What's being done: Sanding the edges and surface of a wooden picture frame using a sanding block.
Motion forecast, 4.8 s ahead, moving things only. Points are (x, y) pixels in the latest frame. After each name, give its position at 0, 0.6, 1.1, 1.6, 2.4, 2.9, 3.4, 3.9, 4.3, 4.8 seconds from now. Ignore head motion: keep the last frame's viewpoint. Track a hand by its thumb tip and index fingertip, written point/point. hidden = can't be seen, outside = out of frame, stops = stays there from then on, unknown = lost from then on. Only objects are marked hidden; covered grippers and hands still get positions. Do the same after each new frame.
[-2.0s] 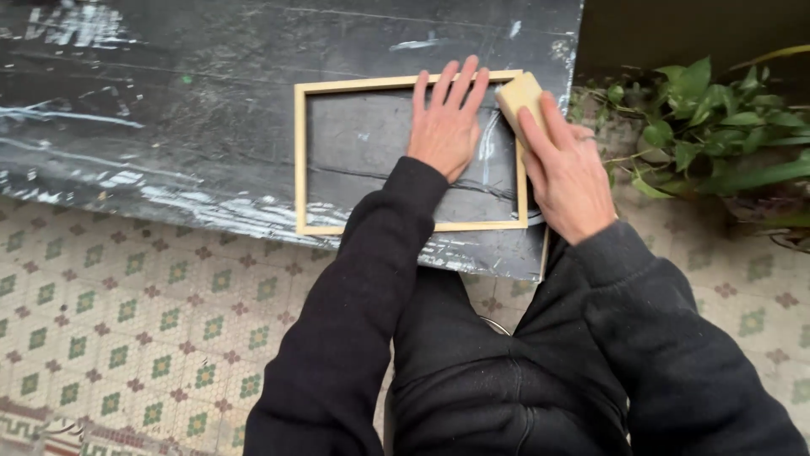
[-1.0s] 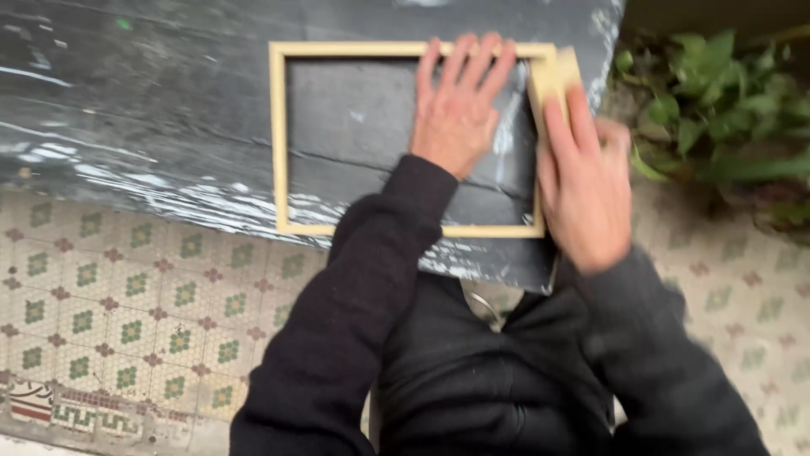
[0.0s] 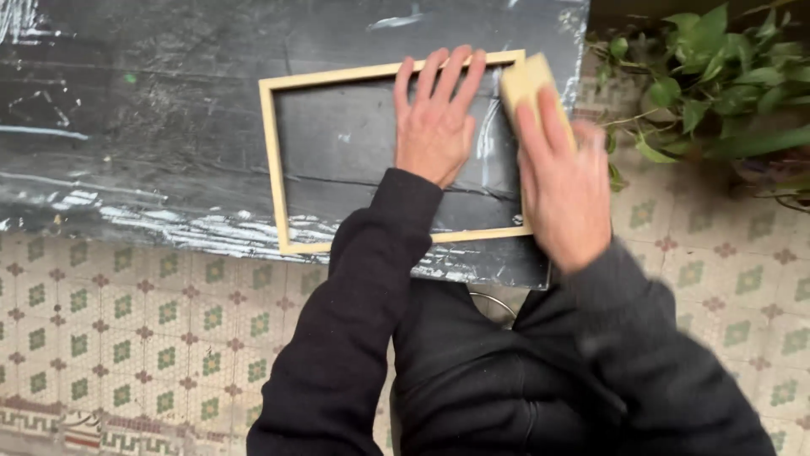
rectangular wooden picture frame: (399, 153) (399, 151) (388, 147) (389, 153) (458, 104) (439, 150) (444, 137) (448, 139) (450, 147) (453, 152)
wooden sanding block: (551, 142) (551, 138) (557, 238) (550, 162) (771, 297) (709, 244) (556, 80) (540, 105) (543, 112) (549, 245)
left hand: (463, 118)/(474, 52) (464, 113)/(478, 49) (452, 108)/(467, 41) (457, 109)/(471, 46) (448, 2)/outside (387, 91)/(388, 65) (461, 48)/outside (477, 59)/outside (482, 67)/(488, 2) (487, 66)/(494, 2)
right hand: (528, 184)/(524, 136) (529, 174)/(525, 124) (524, 221)/(518, 175) (534, 189)/(526, 141) (787, 264)/(790, 241) (728, 238)/(762, 193) (539, 89)/(544, 40) (518, 136)/(517, 83) (518, 151)/(525, 98) (528, 230)/(531, 182)

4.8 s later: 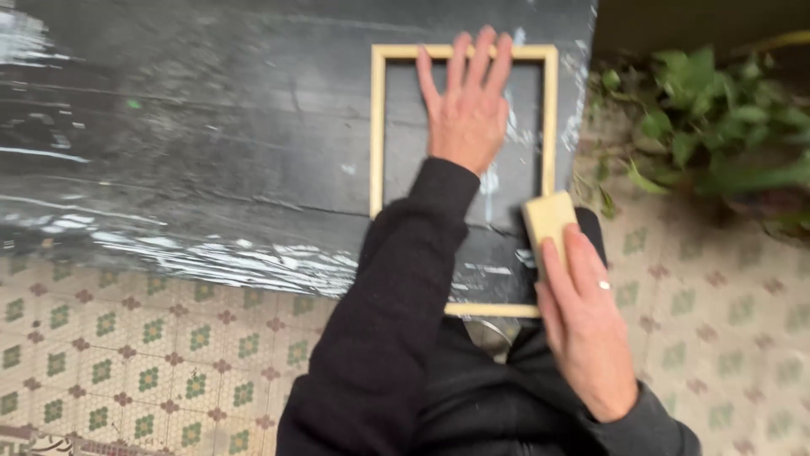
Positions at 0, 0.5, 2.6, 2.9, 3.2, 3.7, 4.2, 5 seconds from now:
rectangular wooden picture frame: (461, 180) (466, 164) (469, 161) (472, 157) (466, 159) (476, 168) (470, 166) (465, 165)
wooden sanding block: (570, 281) (573, 160) (576, 296) (583, 147) (576, 176) (576, 151) (571, 251) (586, 289)
left hand: (494, 94)/(503, 32) (502, 90)/(507, 30) (513, 80)/(514, 40) (512, 80)/(509, 61) (512, 82)/(510, 51) (509, 89)/(515, 39) (512, 86)/(515, 39) (500, 83)/(507, 23)
right hand: (545, 264)/(549, 215) (553, 180)/(562, 135) (556, 285)/(557, 243) (561, 170)/(566, 123) (559, 192)/(568, 147) (551, 171)/(559, 126) (551, 219)/(555, 172) (563, 270)/(564, 221)

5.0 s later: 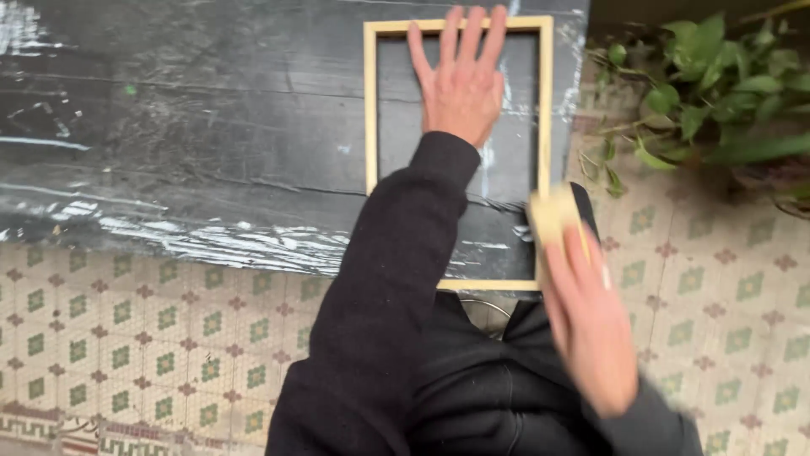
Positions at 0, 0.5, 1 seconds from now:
wooden sanding block: (571, 279) (572, 285) (575, 209)
right hand: (549, 259)/(550, 210) (546, 257)/(544, 211) (564, 222)/(560, 172)

